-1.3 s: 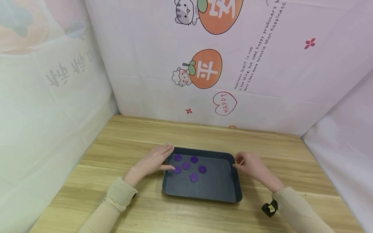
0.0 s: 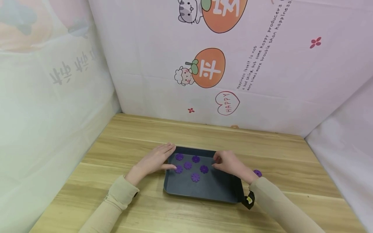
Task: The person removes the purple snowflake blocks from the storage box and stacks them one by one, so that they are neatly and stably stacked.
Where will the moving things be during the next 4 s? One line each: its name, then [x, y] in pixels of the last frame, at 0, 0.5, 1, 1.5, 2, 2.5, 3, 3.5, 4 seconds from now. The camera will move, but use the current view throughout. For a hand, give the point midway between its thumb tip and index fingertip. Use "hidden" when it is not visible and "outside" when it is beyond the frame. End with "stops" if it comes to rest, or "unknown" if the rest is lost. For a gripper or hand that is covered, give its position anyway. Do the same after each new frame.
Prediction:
dark purple snowflake block: [204, 169] [204, 169] [204, 169] [204, 169] [203, 168] [204, 168] [204, 168] [207, 166] [218, 163]
right hand: [217, 164] [212, 168] [210, 169] [209, 169] [208, 168] [208, 168] [209, 168] [213, 166] [223, 164]

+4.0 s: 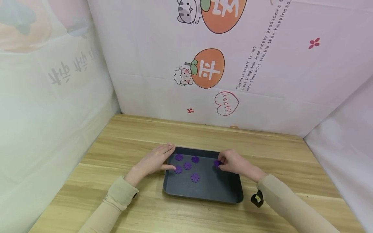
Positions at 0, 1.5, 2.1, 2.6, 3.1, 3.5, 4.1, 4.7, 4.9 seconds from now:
dark purple snowflake block: [217, 164] [246, 167] [255, 170] stops
right hand: [223, 165] [250, 169] [260, 172] [262, 175] [262, 175] [262, 173] [244, 166] [231, 165] [226, 166]

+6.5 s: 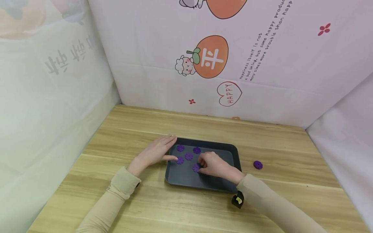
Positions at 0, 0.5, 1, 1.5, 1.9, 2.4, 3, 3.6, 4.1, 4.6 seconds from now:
light purple snowflake block: [196, 168] [196, 168] [196, 168] [197, 168] [197, 168] [197, 168] [201, 165] [215, 161] [226, 158] [235, 157]
right hand: [203, 168] [202, 169] [202, 169] [201, 169] [202, 169] [202, 169] [207, 166] [220, 162] [231, 160] [240, 159]

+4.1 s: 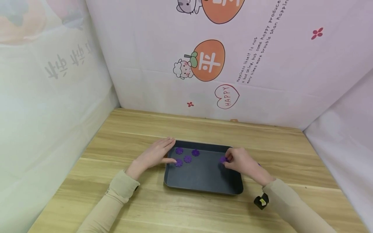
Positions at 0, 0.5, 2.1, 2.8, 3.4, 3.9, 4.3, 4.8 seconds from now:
light purple snowflake block: [224, 160] [233, 159] [257, 163] [257, 165] stops
right hand: [229, 161] [238, 161] [263, 165] [263, 167] [262, 164] [250, 157] [234, 152] [217, 151]

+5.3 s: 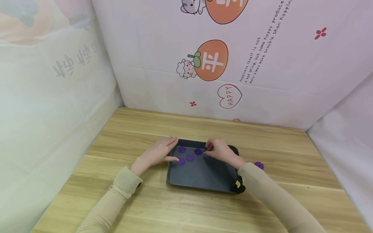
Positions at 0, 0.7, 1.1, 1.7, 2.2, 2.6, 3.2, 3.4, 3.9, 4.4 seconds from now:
dark purple snowflake block: [198, 151] [198, 151] [198, 151] [198, 153] [198, 153] [199, 154] [198, 154] [200, 154] [205, 155] [213, 153]
right hand: [210, 151] [204, 152] [203, 152] [203, 154] [203, 154] [204, 154] [204, 154] [205, 154] [211, 155] [219, 155]

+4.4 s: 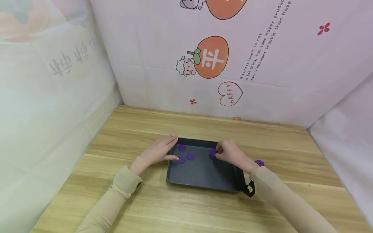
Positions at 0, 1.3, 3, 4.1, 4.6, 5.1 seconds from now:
dark purple snowflake block: [213, 152] [236, 152] [260, 161] [259, 162] stops
right hand: [219, 153] [242, 155] [267, 164] [267, 165] [263, 162] [253, 155]

